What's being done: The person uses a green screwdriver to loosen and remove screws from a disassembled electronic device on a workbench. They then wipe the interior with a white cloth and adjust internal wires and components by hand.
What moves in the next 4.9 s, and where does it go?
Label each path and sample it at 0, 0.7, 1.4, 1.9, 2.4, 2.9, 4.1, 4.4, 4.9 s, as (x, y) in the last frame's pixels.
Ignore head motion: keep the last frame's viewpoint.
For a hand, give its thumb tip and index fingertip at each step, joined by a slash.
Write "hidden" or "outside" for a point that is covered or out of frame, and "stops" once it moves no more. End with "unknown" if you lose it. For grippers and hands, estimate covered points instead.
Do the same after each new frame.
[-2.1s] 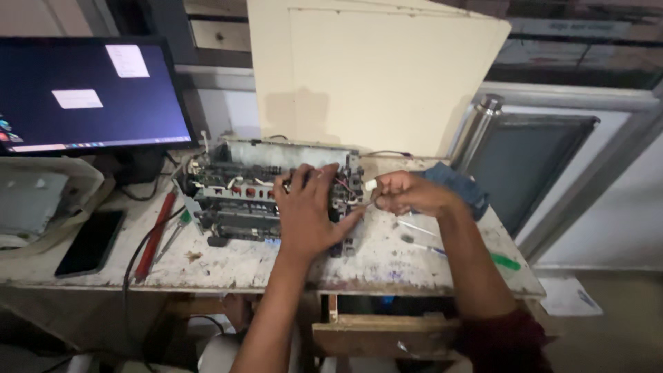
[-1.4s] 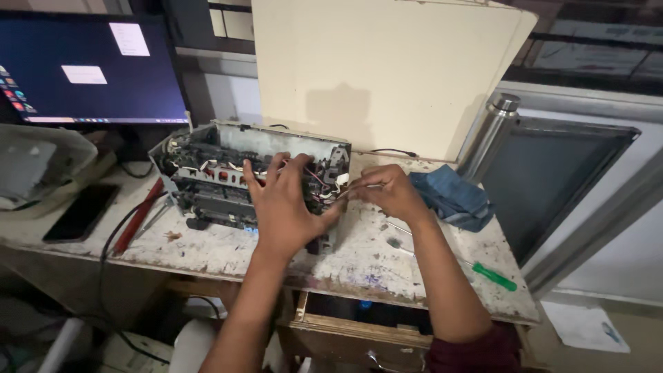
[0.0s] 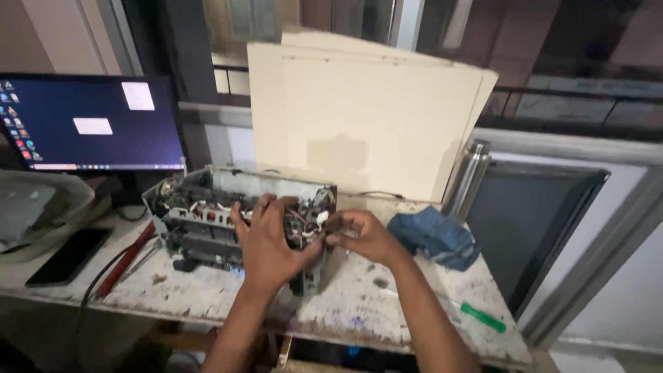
thin wire bundle with white connector: (324, 228) (318, 227) (326, 224) (329, 224) (328, 225) (330, 221) (331, 217) stops
right hand: (330, 240)/(326, 225) (332, 233)/(325, 226) (337, 231)/(332, 224) (332, 223)/(331, 215) (335, 229)/(334, 226) (334, 221)/(334, 214) (335, 213)/(330, 202) (339, 223)/(324, 203) (338, 206)/(336, 205)

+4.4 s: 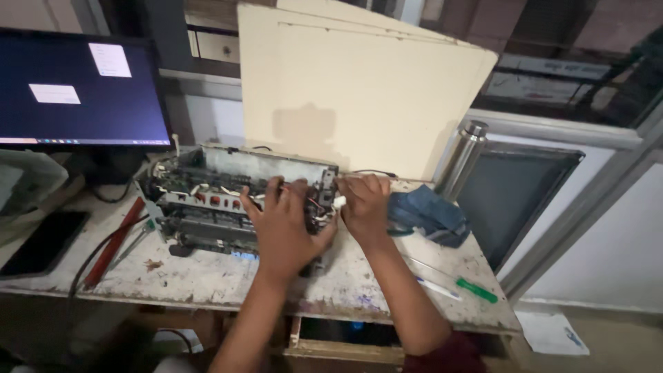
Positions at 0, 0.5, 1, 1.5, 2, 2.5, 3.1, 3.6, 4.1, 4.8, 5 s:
right hand: (349, 200)/(336, 180) (345, 182)/(342, 181) (340, 179)/(339, 187) (339, 181)/(340, 187) (341, 187)/(342, 180) (343, 190)/(341, 180) (347, 187)/(345, 177) (344, 188)/(343, 180) (353, 195)/(347, 191) (340, 186)/(338, 179) (349, 176)/(352, 172)

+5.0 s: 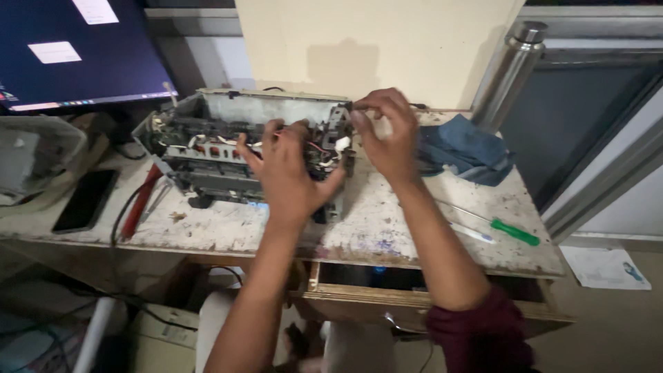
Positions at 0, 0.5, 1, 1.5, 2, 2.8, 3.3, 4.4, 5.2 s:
thin wire bundle with white connector: (346, 133) (308, 152) (308, 152) (308, 152) (308, 152) (348, 134) (348, 133) (357, 140) (354, 133)
left hand: (341, 162)/(306, 129) (340, 163)/(304, 126) (338, 188)/(302, 156) (319, 166)/(280, 134) (345, 163)/(307, 127) (345, 158)/(312, 127) (344, 159)/(311, 129) (343, 164)/(306, 126) (343, 165)/(308, 130)
right hand: (355, 110)/(358, 106) (359, 203)/(360, 206) (360, 204)/(358, 204) (377, 206)/(371, 204) (374, 96)/(368, 100) (351, 122)/(350, 113) (353, 123)/(350, 118) (379, 134)/(380, 125) (370, 127)/(365, 118)

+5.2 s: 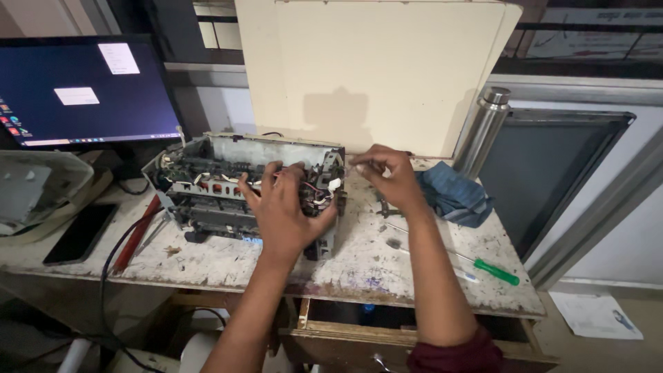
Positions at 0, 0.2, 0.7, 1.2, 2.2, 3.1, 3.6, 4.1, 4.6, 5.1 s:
thin wire bundle with white connector: (342, 174) (339, 183) (337, 183) (340, 174) (341, 173) (331, 200) (332, 199) (336, 192) (334, 175) (315, 192)
left hand: (332, 202)/(302, 171) (334, 202)/(304, 173) (333, 200)/(303, 170) (334, 201)/(303, 171) (332, 201)/(300, 169) (327, 209)/(296, 168) (323, 208)/(292, 169) (318, 196)/(294, 166) (319, 201)/(294, 168) (319, 216)/(291, 174)
right hand: (357, 169)/(352, 161) (346, 185)/(344, 177) (342, 184)/(341, 177) (346, 164)/(342, 160) (349, 164)/(350, 162) (359, 182)/(348, 202) (346, 210)/(343, 204) (341, 201)/(343, 190) (352, 171)/(357, 170) (328, 185)/(319, 180)

